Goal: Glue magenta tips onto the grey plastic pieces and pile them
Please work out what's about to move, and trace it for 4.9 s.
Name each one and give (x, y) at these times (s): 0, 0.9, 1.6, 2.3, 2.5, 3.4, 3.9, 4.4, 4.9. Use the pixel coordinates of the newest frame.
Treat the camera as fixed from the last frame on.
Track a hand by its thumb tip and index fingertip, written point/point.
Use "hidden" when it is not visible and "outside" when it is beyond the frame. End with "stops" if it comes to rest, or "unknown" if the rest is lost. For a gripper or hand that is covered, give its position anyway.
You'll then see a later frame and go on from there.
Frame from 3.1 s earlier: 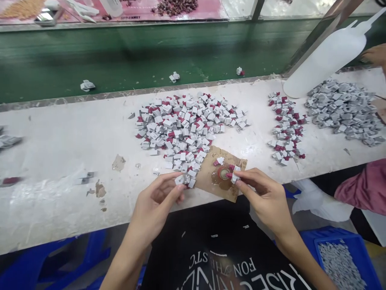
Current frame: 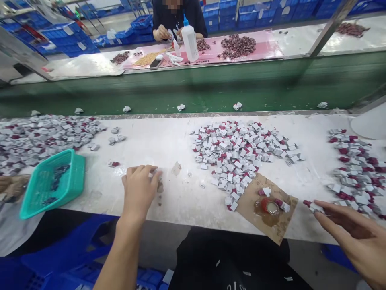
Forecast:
grey piece with magenta tip: hidden (295, 209) (321, 206) (310, 207) (295, 195) (306, 188) (301, 193) (296, 203) (282, 189)
grey plastic piece: (154, 172) (213, 184) (296, 200) (292, 201) (280, 191) (261, 168) (278, 186) (284, 196) (271, 184)
left hand: (159, 171)/(161, 171) (205, 186)/(204, 185) (291, 204)/(286, 195) (287, 206)/(292, 201) (274, 195)/(284, 192) (259, 177)/(257, 168) (278, 190)/(277, 188) (287, 204)/(288, 199) (271, 187)/(272, 183)

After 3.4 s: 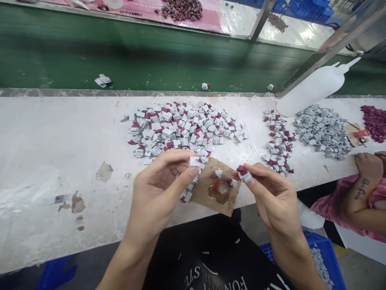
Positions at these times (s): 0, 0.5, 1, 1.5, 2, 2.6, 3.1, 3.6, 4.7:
grey piece with magenta tip: (244, 173) (237, 183) (234, 192) (220, 181) (146, 77) (144, 82) stops
grey plastic piece: (195, 162) (218, 178) (225, 187) (211, 178) (137, 78) (140, 85) stops
grey piece with magenta tip: (206, 86) (206, 86) (206, 86) (206, 86) (159, 81) (237, 179) (242, 198) (236, 196) (252, 198)
grey plastic piece: (60, 198) (60, 198) (60, 198) (60, 198) (60, 198) (51, 203) (44, 207) (128, 201) (226, 184)
left hand: (203, 169)/(201, 159) (222, 179)/(222, 176) (231, 191)/(231, 186) (216, 176)/(218, 172) (153, 96)/(150, 88) (159, 92)/(157, 83) (53, 207)/(53, 198) (137, 204)/(133, 198) (235, 190)/(236, 182)
right hand: (243, 178)/(243, 169) (234, 183)/(231, 171) (232, 194)/(228, 184) (222, 180)/(213, 169) (155, 75)/(155, 77) (242, 184)/(243, 177) (246, 198)/(250, 188) (237, 197)/(234, 190) (240, 191)/(239, 181)

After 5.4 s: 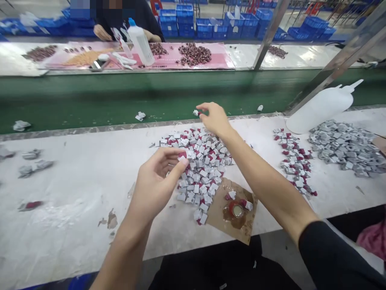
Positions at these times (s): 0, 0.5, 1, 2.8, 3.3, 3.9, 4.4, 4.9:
grey piece with magenta tip: (183, 155) (197, 109) hidden hidden hidden hidden hidden hidden
grey plastic piece: (189, 155) (194, 112) hidden hidden hidden hidden hidden hidden
grey piece with magenta tip: (197, 112) (233, 141) (258, 175) hidden hidden hidden hidden hidden
left hand: (189, 159)/(186, 155) (196, 116)/(193, 111) (206, 111)/(201, 104) unknown
right hand: (202, 118)/(195, 112) (229, 137)/(226, 136) (260, 167)/(255, 168) unknown

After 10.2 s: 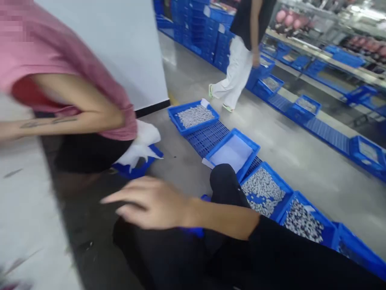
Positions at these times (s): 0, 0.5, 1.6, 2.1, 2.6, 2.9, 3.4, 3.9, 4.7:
small grey plastic piece: hidden (223, 164) (223, 164) (222, 159) (229, 156) (251, 185) hidden hidden hidden
right hand: (153, 185)/(144, 183) (247, 175)/(250, 176) (259, 186)/(265, 188) (251, 190)/(252, 190) (251, 191)/(252, 192) (251, 194)/(251, 194) (263, 205)/(269, 212) (261, 203)/(259, 208) (259, 203)/(258, 208)

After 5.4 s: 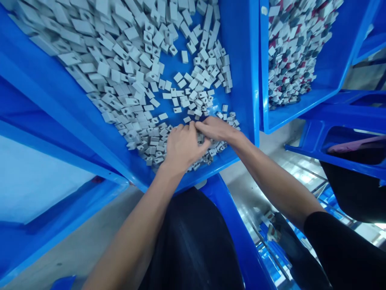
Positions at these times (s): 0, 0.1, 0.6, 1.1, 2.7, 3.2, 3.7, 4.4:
handful of grey plastic pieces: (203, 139) (201, 141) (195, 154) (190, 155) hidden hidden hidden outside
left hand: (205, 137)/(196, 130) (206, 142)/(196, 132) (199, 161)/(195, 150) (196, 156)/(186, 141) unknown
right hand: (192, 125)/(206, 135) (194, 129)/(205, 140) (191, 137)/(195, 147) (195, 138)/(189, 138) unknown

